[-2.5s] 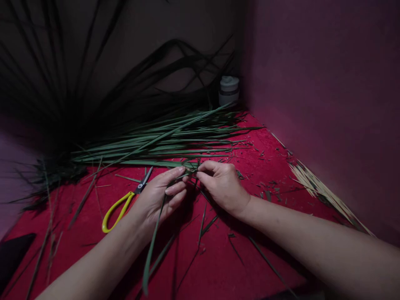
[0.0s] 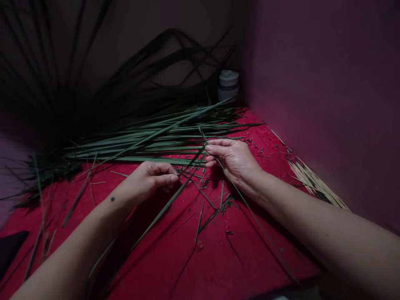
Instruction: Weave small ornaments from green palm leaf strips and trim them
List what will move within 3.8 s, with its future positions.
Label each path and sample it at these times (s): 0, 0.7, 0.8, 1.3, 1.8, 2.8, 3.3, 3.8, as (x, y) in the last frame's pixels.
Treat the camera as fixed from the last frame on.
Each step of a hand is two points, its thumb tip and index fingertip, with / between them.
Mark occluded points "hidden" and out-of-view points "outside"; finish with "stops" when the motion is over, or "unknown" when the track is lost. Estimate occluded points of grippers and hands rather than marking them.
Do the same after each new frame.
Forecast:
woven green palm leaf ornament: (204, 148) (186, 170) (186, 170) (189, 171) (190, 170) (193, 172) stops
left hand: (183, 179)/(179, 182) (187, 173)/(187, 170) (187, 173)/(187, 168) (189, 176)/(189, 172) (190, 176)/(187, 178) (193, 179)/(190, 185) stops
right hand: (205, 148)/(209, 144) (187, 174)/(190, 168) (188, 175)/(191, 167) (191, 173)/(189, 164) (190, 168)/(186, 172) (186, 168)/(195, 172) (187, 170)/(192, 172) (188, 167)/(197, 173)

